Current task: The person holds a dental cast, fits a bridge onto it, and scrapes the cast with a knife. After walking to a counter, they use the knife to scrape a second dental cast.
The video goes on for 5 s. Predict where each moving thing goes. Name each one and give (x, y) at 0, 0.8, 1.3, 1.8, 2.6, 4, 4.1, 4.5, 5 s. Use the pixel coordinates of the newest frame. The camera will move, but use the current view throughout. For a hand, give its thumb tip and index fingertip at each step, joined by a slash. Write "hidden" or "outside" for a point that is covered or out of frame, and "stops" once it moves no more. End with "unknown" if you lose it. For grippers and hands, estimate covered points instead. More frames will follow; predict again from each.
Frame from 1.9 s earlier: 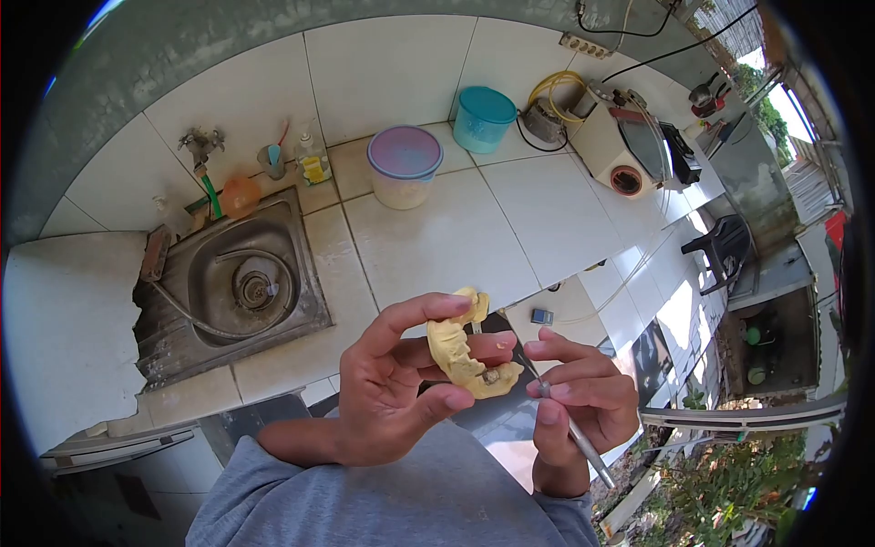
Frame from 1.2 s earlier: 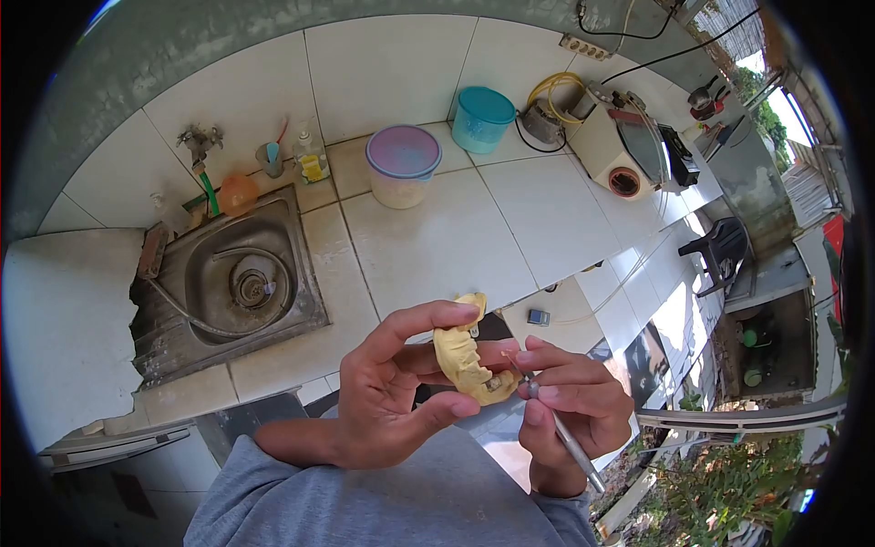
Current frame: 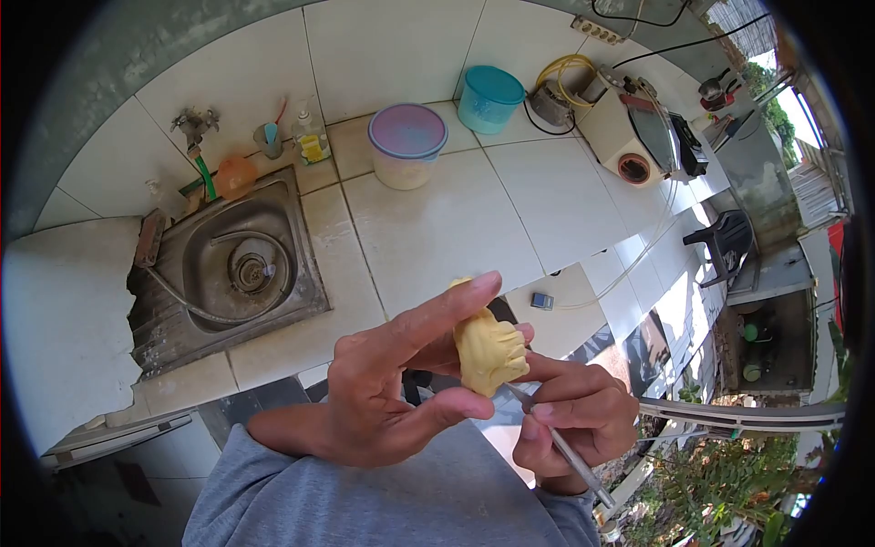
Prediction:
yellow dental cast with metal bridge: (487, 347) (490, 350) (494, 363) (495, 378) (486, 365) (517, 340) (515, 338) (517, 333) (535, 319)
metal craft knife: (558, 442) (556, 444) (559, 455) (562, 433) (625, 417) (620, 381) (618, 380) (648, 398) (624, 314)
left hand: (490, 423)/(472, 268) (491, 425)/(486, 282) (497, 429)/(492, 302) (486, 436)/(466, 284) (468, 351)/(504, 288) (483, 358)/(523, 280) (477, 346)/(522, 275) (485, 335)/(524, 277) (501, 325)/(510, 284)
right hand: (511, 410)/(544, 405) (509, 413)/(539, 410) (509, 425)/(540, 417) (489, 425)/(512, 408) (590, 424)/(592, 379) (593, 348)/(600, 346) (592, 347)/(598, 346) (597, 393)/(626, 351) (574, 303)/(582, 275)

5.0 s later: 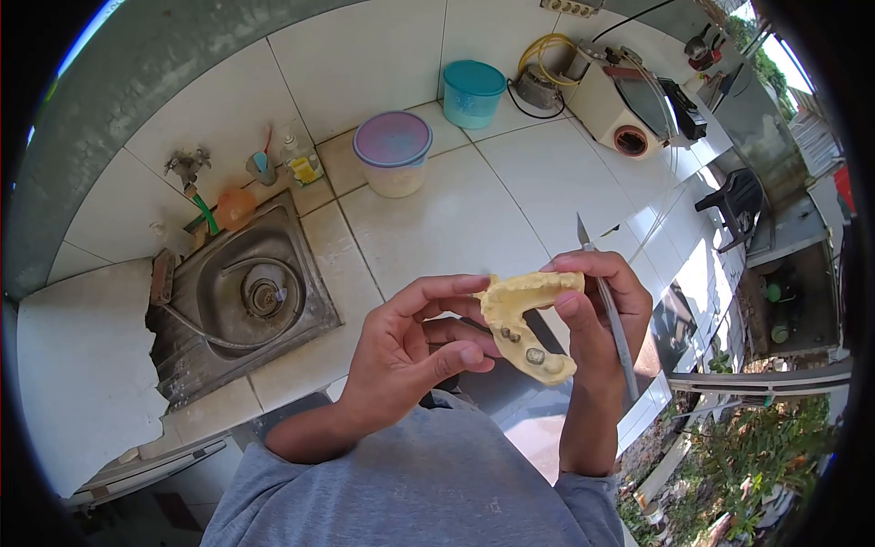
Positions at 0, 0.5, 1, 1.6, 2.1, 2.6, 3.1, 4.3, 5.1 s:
yellow dental cast with metal bridge: (511, 320) (534, 310) (513, 318) (513, 328) (490, 300) (431, 285) (430, 290) (433, 288) (423, 290)
metal craft knife: (608, 304) (606, 300) (621, 336) (603, 361) (572, 347) (525, 316) (530, 297) (534, 295) (529, 301)
left hand: (474, 330)/(485, 286) (497, 311)/(512, 266) (509, 334)/(504, 273) (514, 358)/(497, 279) (504, 329)/(483, 255) (447, 294)/(419, 273) (448, 299)/(411, 278) (448, 291)/(415, 277) (440, 298)/(405, 278)
right hand: (549, 298)/(559, 267) (579, 281)/(567, 259) (610, 325)/(588, 279) (558, 371)/(561, 325) (560, 345)/(540, 319) (511, 310)/(518, 301) (515, 293)/(518, 291) (520, 293)/(523, 289) (509, 296)/(513, 293)

